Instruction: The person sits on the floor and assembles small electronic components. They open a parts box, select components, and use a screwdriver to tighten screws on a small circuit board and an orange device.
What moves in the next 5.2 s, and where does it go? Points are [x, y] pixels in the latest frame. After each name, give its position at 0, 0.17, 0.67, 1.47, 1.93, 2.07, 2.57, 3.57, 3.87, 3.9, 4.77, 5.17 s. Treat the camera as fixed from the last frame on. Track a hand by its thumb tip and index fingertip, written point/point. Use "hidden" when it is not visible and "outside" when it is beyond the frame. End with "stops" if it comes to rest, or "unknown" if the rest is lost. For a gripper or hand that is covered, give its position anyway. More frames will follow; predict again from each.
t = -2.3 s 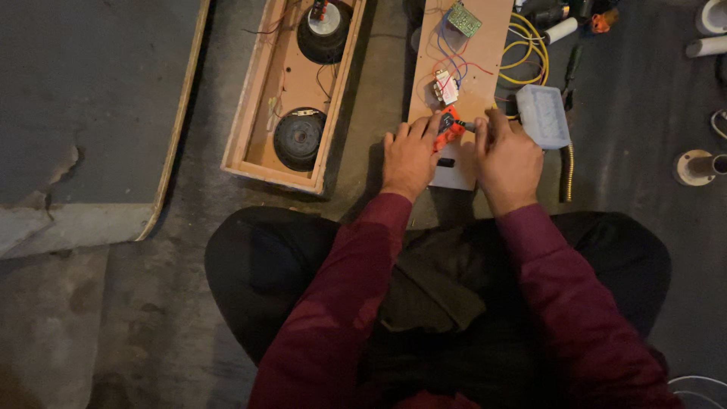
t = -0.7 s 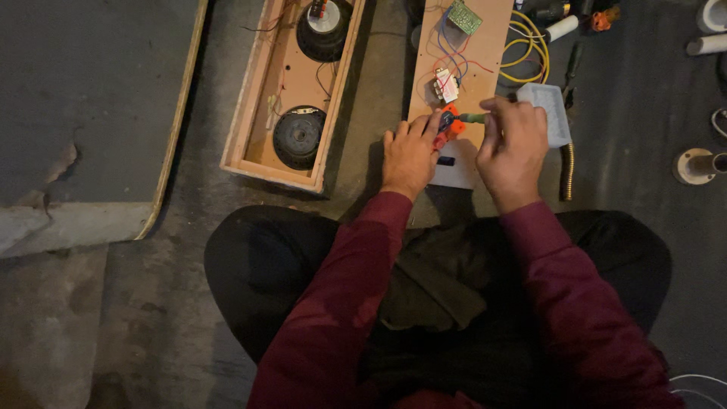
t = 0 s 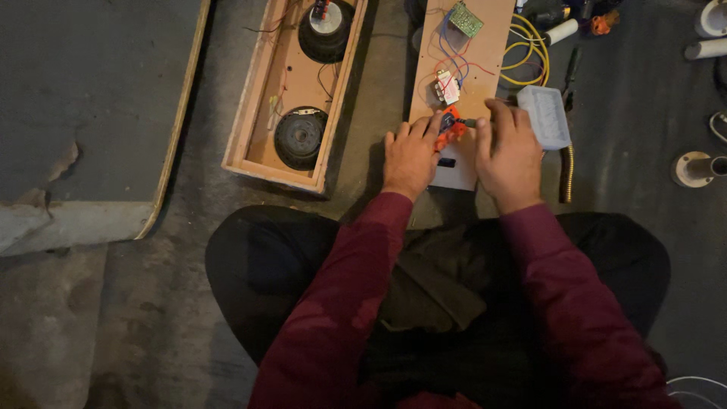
orange audio control panel: [445, 131] [446, 130] [444, 129] [435, 128] [430, 127] [431, 127] [438, 130] [442, 129] stops
green-handled screwdriver: [475, 124] [479, 130] [469, 124] [481, 128] [491, 123] [483, 132] [451, 137] [451, 151] [448, 146] [448, 145] [448, 143] [451, 140]
left hand: [438, 158]/[439, 112] [439, 157]/[438, 112] [433, 158]/[439, 111] [423, 138]/[413, 116] [409, 133]/[401, 102] [406, 134]/[400, 104] [410, 137]/[408, 112] [412, 139]/[411, 119] [417, 137]/[417, 118] [417, 137]/[417, 117] [415, 132]/[421, 112] [420, 132]/[422, 113]
right hand: [487, 125]/[490, 109] [490, 124]/[495, 122] [476, 135]/[465, 128] [481, 127]/[491, 129] [492, 132]/[489, 121] [476, 135]/[476, 123] [448, 141]/[450, 129] [441, 147]/[451, 145] [446, 146]/[451, 138] [446, 146]/[451, 137] [455, 139]/[457, 156] [454, 140]/[463, 145]

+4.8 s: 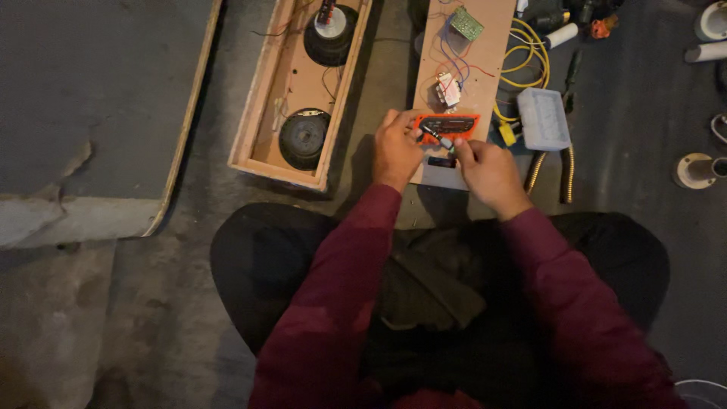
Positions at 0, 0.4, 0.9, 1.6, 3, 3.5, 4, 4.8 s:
orange audio control panel: [446, 128] [447, 127] [447, 126] hidden [455, 183] [454, 179] [458, 179] [454, 171]
green-handled screwdriver: [449, 144] [452, 141] [449, 140] hidden [473, 140] [471, 139] [474, 139] [462, 142]
left hand: [416, 134]/[423, 114] [421, 134]/[424, 115] [423, 133]/[425, 115] [429, 153]/[440, 125] [437, 162]/[427, 150] [435, 167]/[426, 151] [439, 176]/[427, 163] [439, 170]/[435, 152]
right hand: [456, 140]/[458, 157] [455, 141]/[463, 146] [449, 148]/[456, 135] [442, 163]/[434, 144] [468, 136]/[482, 127] [468, 136]/[480, 127] [468, 137]/[481, 129] [454, 146]/[463, 134]

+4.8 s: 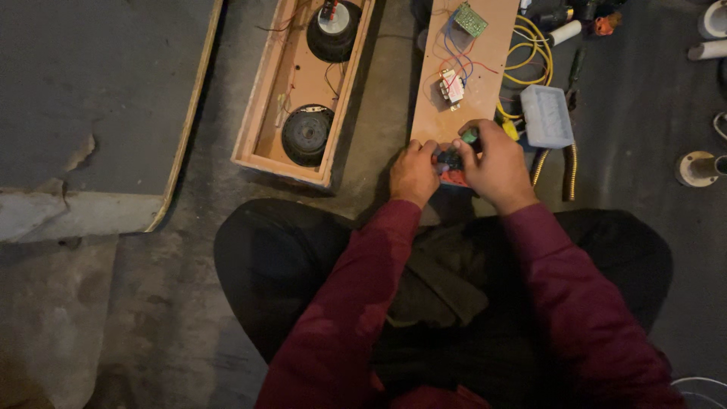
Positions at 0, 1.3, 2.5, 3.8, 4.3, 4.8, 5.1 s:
green-handled screwdriver: [465, 140] [446, 144] [443, 146] [438, 149] [443, 147] stops
left hand: [442, 168]/[437, 150] [440, 152]/[439, 138] [435, 150]/[440, 138] [437, 155]/[437, 138] [433, 150]/[433, 139] [434, 150]/[435, 139] [428, 155]/[436, 137]
right hand: [457, 143]/[466, 131] [450, 149]/[447, 133] [438, 154]/[440, 138] [445, 159]/[434, 133] [443, 148]/[444, 134] [444, 150]/[448, 132] [447, 151]/[441, 129]

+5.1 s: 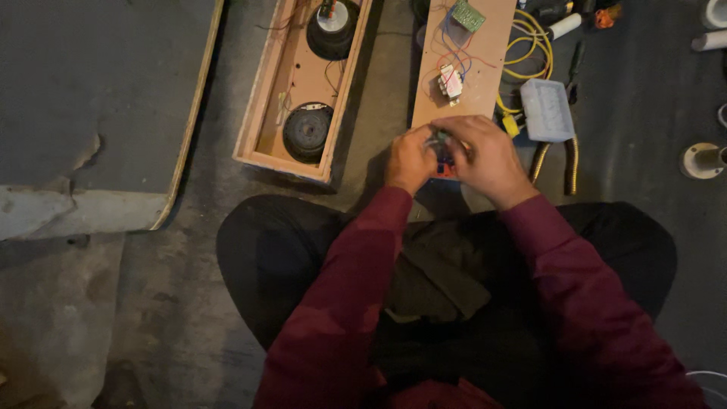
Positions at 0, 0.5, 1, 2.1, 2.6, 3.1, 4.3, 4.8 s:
orange audio control panel: [445, 165] [445, 164] [448, 164] [447, 166] [474, 181] [464, 136] [449, 129] [448, 127]
green-handled screwdriver: [442, 137] [440, 139] [449, 136] [454, 133] [509, 139] [503, 122] [481, 139] [479, 140]
left hand: [429, 148]/[436, 131] [437, 146]/[439, 132] [439, 146]/[440, 136] [435, 149]/[442, 133] [447, 185]/[452, 163] [439, 144]/[442, 133] [435, 153]/[429, 128] [442, 156]/[429, 130]
right hand: [445, 143]/[440, 121] [446, 146]/[435, 126] [449, 142]/[447, 124] [450, 137]/[449, 115] [529, 95]/[528, 76] [507, 107]/[510, 108] [465, 138]/[479, 143] [465, 137]/[473, 137]

